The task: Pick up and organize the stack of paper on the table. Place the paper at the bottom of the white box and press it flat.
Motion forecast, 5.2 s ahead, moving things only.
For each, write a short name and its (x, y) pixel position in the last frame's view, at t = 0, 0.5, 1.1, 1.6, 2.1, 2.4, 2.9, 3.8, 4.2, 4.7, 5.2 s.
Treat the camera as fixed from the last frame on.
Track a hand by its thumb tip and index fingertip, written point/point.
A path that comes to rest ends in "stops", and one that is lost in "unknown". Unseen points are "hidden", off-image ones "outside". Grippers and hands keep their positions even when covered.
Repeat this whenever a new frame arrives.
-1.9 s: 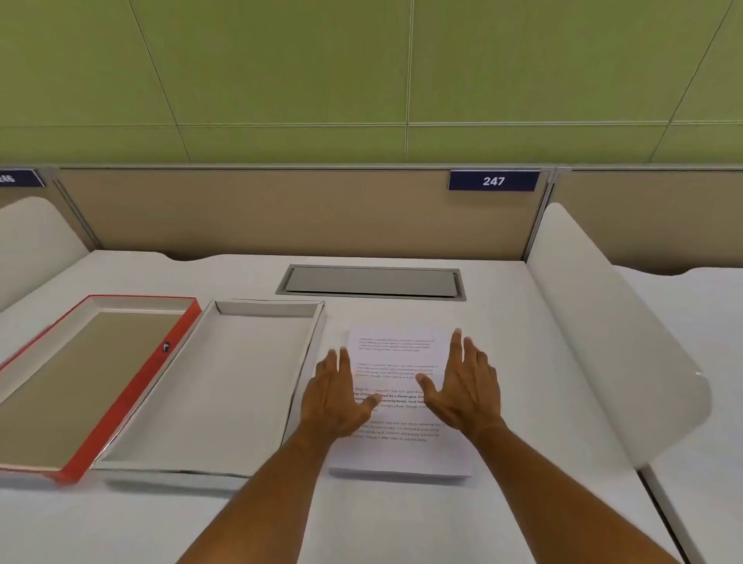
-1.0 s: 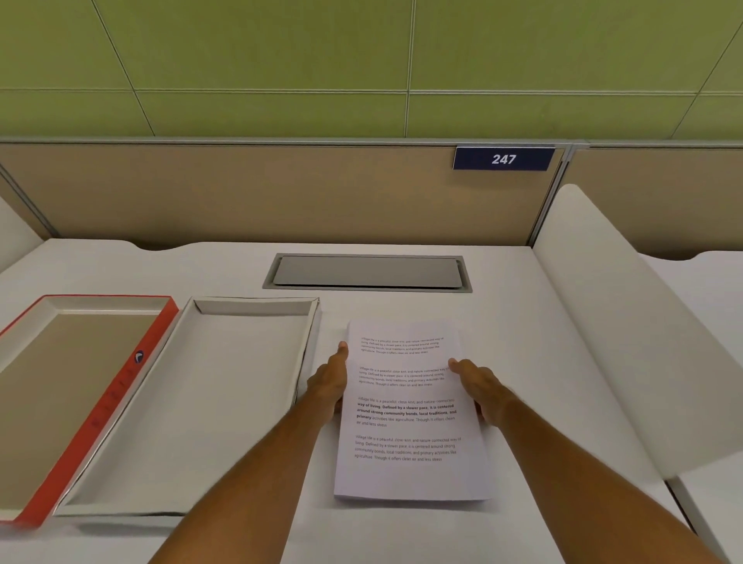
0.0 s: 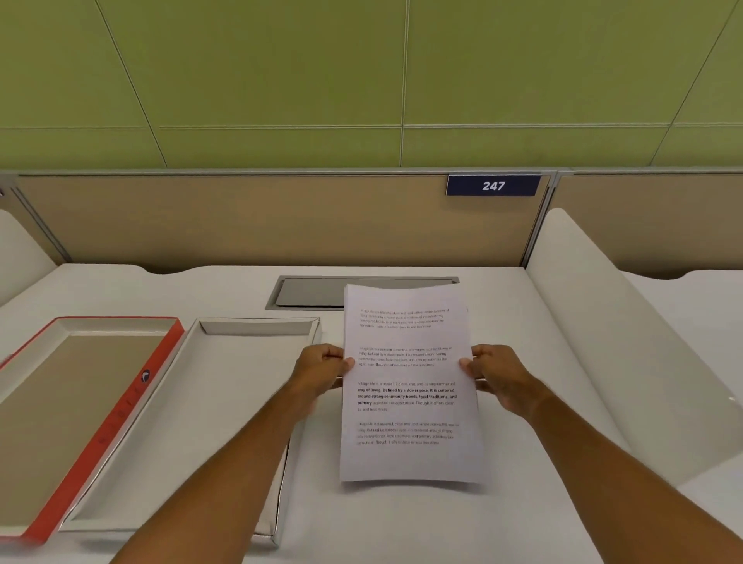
stack of printed white paper: (410, 379) (412, 346) (414, 350) (413, 350) (410, 346) (408, 349) (407, 347) (274, 367) (238, 399) (235, 405) (237, 409)
left hand: (349, 362)/(347, 361) (351, 339)/(342, 327) (352, 303)/(347, 290) (355, 305)/(351, 289) (343, 307)/(338, 293) (345, 327)/(339, 313) (346, 346)/(340, 334) (200, 355)/(198, 352) (178, 379)/(170, 373) (187, 377)/(167, 372) (184, 380)/(184, 376)
right hand: (462, 361)/(457, 359) (474, 343)/(470, 334) (465, 314)/(464, 294) (463, 309)/(463, 285) (473, 325)/(476, 314) (471, 329)/(472, 318) (465, 354)/(466, 346) (328, 344)/(329, 352) (284, 376)/(290, 375) (277, 373)/(276, 374) (275, 381)/(277, 381)

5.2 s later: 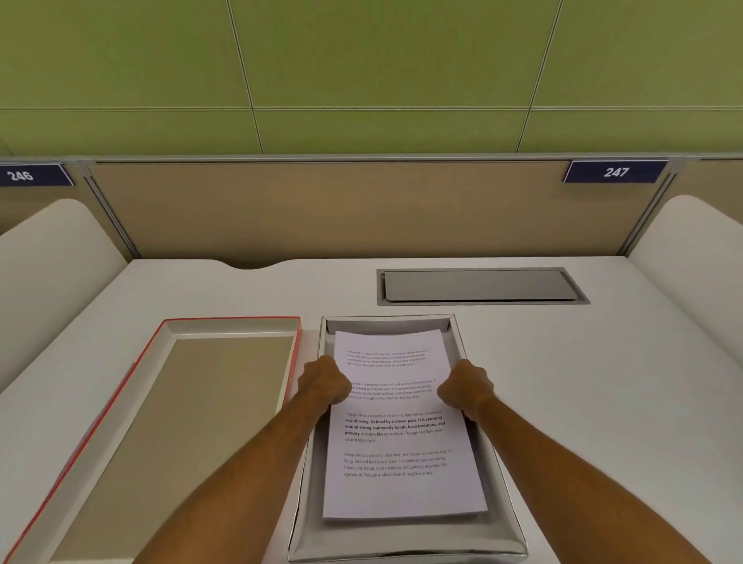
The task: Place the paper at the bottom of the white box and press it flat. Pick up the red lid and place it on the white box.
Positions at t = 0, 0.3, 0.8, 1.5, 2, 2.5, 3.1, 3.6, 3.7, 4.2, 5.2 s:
red box lid: (195, 428) (195, 428) (195, 428) (195, 428) (195, 428) (195, 428) (195, 428) (195, 428) (195, 428) (195, 428) (220, 388)
left hand: (342, 386)/(336, 381) (352, 358)/(343, 371) (336, 326)/(340, 372) (372, 522)/(348, 417) (366, 519)/(345, 419) (338, 371)/(356, 391) (329, 367)/(349, 413) (368, 426)/(314, 374) (360, 437)/(305, 379) (304, 450)/(259, 387) (220, 362)/(219, 371)
right hand: (441, 384)/(447, 384) (434, 377)/(443, 385) (440, 340)/(436, 363) (442, 532)/(436, 418) (443, 516)/(439, 416) (429, 384)/(426, 408) (459, 366)/(451, 398) (400, 417)/(424, 357) (388, 429)/(413, 358) (310, 463)/(353, 372) (304, 422)/(347, 386)

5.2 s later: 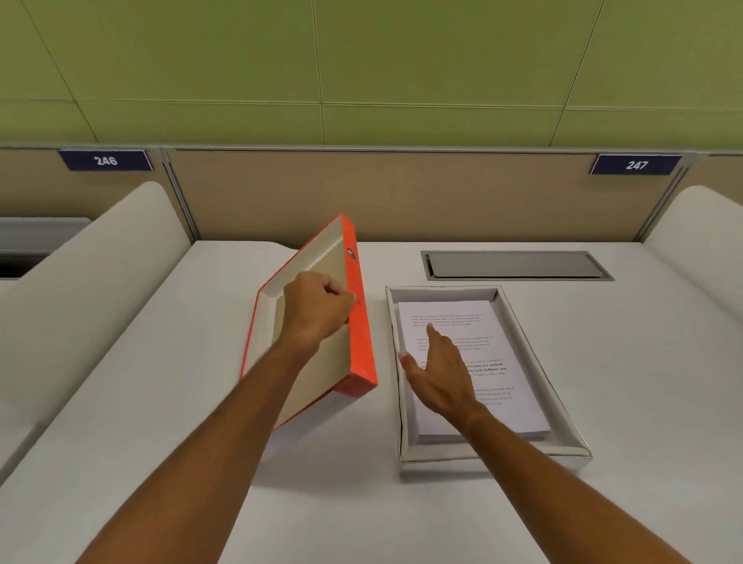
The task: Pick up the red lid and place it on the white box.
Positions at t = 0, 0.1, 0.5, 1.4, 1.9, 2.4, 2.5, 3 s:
red box lid: (311, 326) (303, 321) (334, 296) (451, 335) (454, 347) (449, 354) stops
left hand: (335, 290)/(338, 296) (310, 250)/(310, 256) (254, 232)/(274, 242) (385, 329)/(377, 342) (391, 340)/(381, 353) (380, 343)/(372, 347) stops
right hand: (392, 346)/(417, 322) (377, 335)/(389, 327) (399, 330)/(375, 339) (533, 326)/(519, 334) (528, 337)/(521, 348) (521, 333)/(522, 339) (521, 335)/(522, 339) (518, 338)/(522, 345)

